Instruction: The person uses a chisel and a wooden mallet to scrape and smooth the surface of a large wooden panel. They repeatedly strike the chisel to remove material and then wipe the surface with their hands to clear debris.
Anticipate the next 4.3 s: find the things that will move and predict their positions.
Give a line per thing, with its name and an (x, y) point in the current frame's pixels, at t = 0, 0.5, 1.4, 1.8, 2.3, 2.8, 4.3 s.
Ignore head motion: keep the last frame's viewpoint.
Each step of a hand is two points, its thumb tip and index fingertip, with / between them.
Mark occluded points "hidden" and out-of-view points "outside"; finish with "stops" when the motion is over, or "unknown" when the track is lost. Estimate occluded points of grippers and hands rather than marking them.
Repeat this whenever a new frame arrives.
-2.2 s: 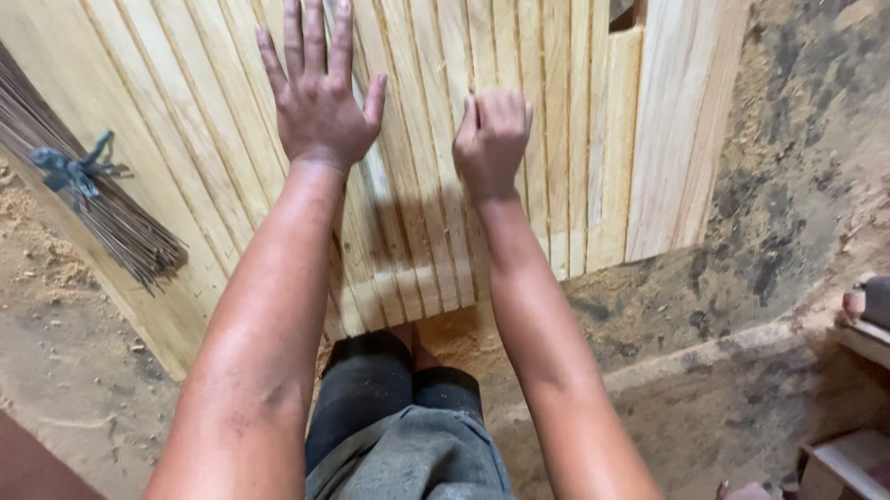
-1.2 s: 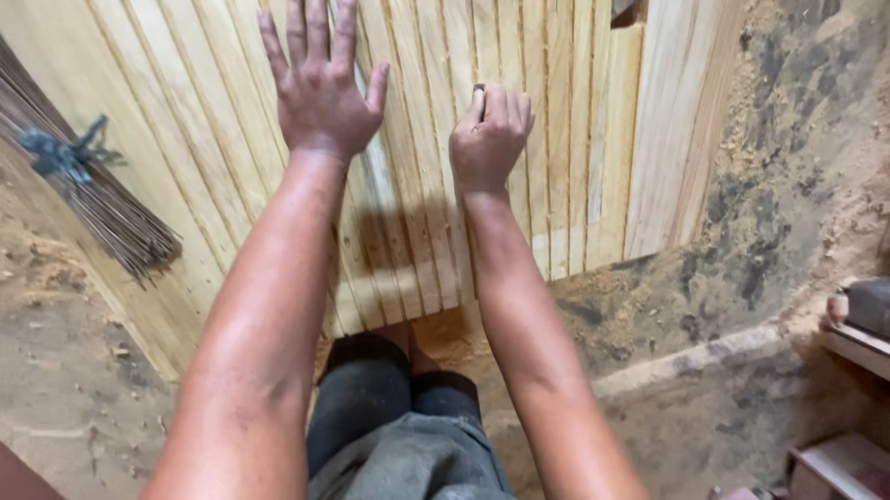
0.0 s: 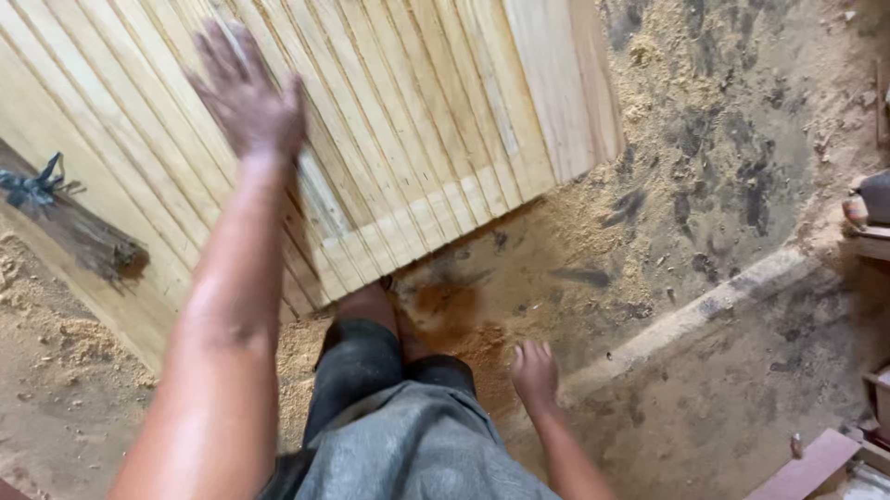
small dark folded piece of sandpaper: (486, 232) (539, 296) (526, 300) (518, 302) (519, 238) (500, 240) (446, 256)
left hand: (309, 84)/(253, 41) (479, 290)/(473, 270) outside outside (386, 360)/(385, 347) (334, 258)/(321, 243) (341, 247)/(332, 195)
right hand: (517, 352)/(519, 352) (535, 292)/(540, 296) (515, 212)/(520, 215) (476, 213)/(483, 213) (511, 239)/(516, 239) (494, 241)/(496, 235) (443, 264)/(448, 254)

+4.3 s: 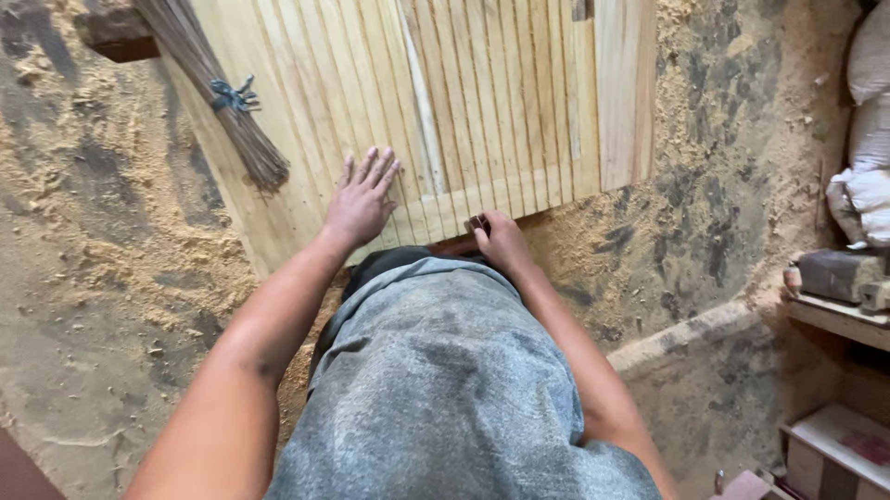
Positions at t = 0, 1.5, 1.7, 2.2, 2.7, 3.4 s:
small dark folded piece of sandpaper: (477, 224) (459, 190) (470, 197) (476, 206) (475, 207) (491, 181)
left hand: (395, 206)/(395, 162) (415, 254)/(416, 208) (396, 254)/(396, 204) (378, 253)/(395, 206) (390, 242)/(402, 198) (415, 131)/(393, 99)
right hand: (474, 229)/(478, 223) (459, 204)/(456, 179) (465, 206)/(467, 185) (476, 217)/(482, 195) (474, 210)/(481, 203) (486, 178)/(492, 178)

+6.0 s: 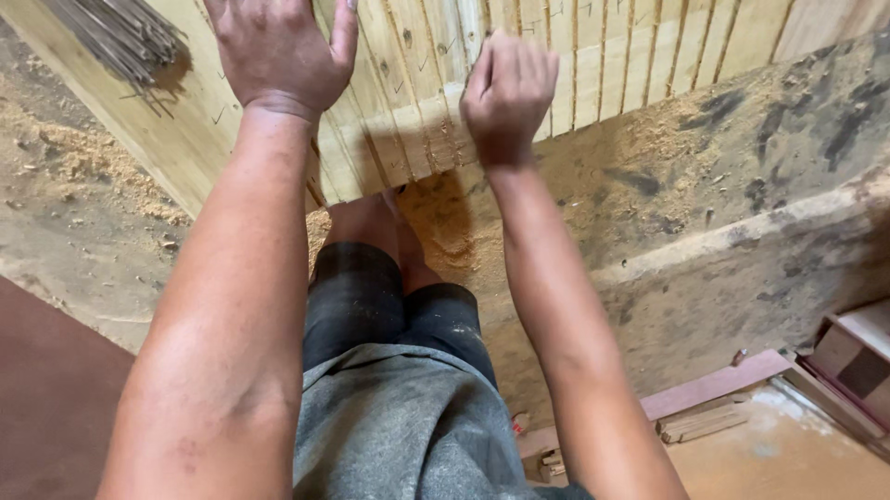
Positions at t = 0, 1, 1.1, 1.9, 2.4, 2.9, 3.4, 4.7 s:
small dark folded piece of sandpaper: hidden (494, 73) (490, 67) (495, 92) (456, 87) (456, 87) (442, 107) (455, 120)
right hand: (493, 50)/(486, 62) (494, 49)/(492, 50) (492, 39)/(490, 40) (491, 71)/(491, 68) (514, 31)/(525, 20) outside outside outside

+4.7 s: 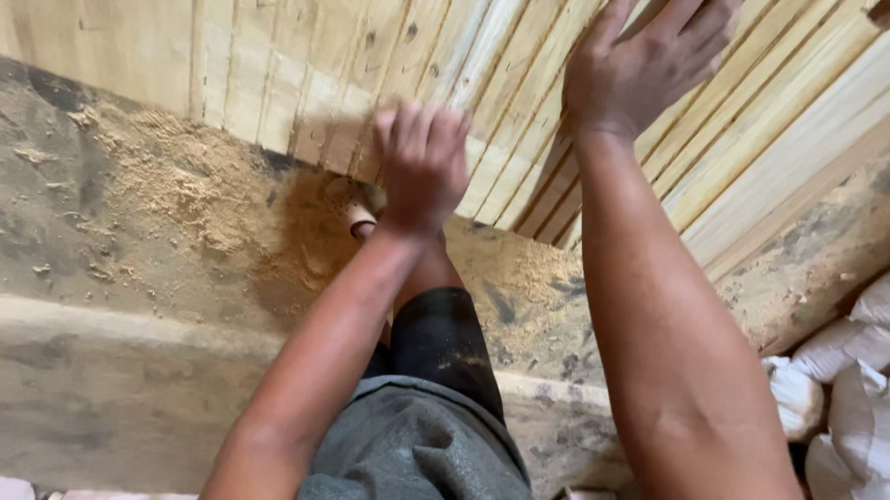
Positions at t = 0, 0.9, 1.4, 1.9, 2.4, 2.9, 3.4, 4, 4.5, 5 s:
small dark folded piece of sandpaper: (469, 117) (465, 119) (473, 104) (481, 88) (490, 72) (484, 85) (479, 98) (503, 52) (524, 10) hidden
left hand: (468, 112)/(460, 120) (473, 95)/(467, 105) (478, 88)/(470, 95) (483, 86)/(476, 93) (483, 94)/(479, 89) (485, 76)/(487, 81) (480, 86)/(482, 93) (505, 50)/(509, 46) (503, 46)/(507, 44) (496, 66)/(503, 61)

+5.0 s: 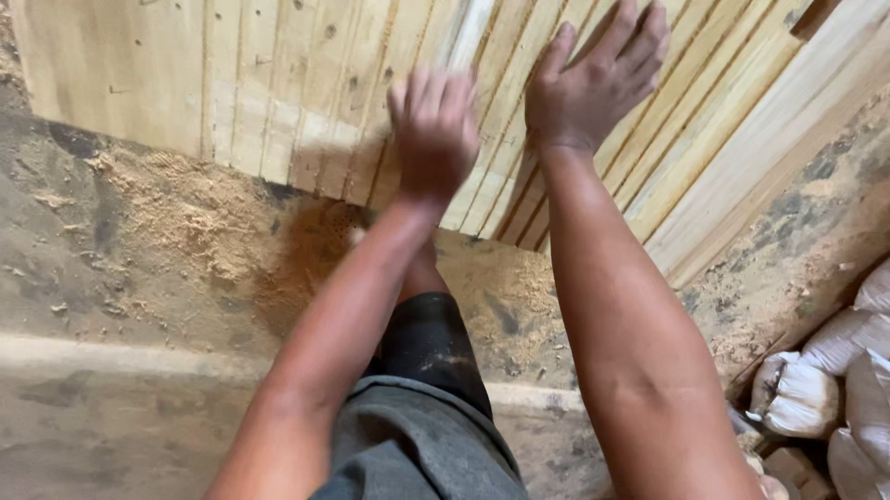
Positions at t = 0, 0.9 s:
left hand: (456, 91)/(462, 87) (441, 101)/(452, 95)

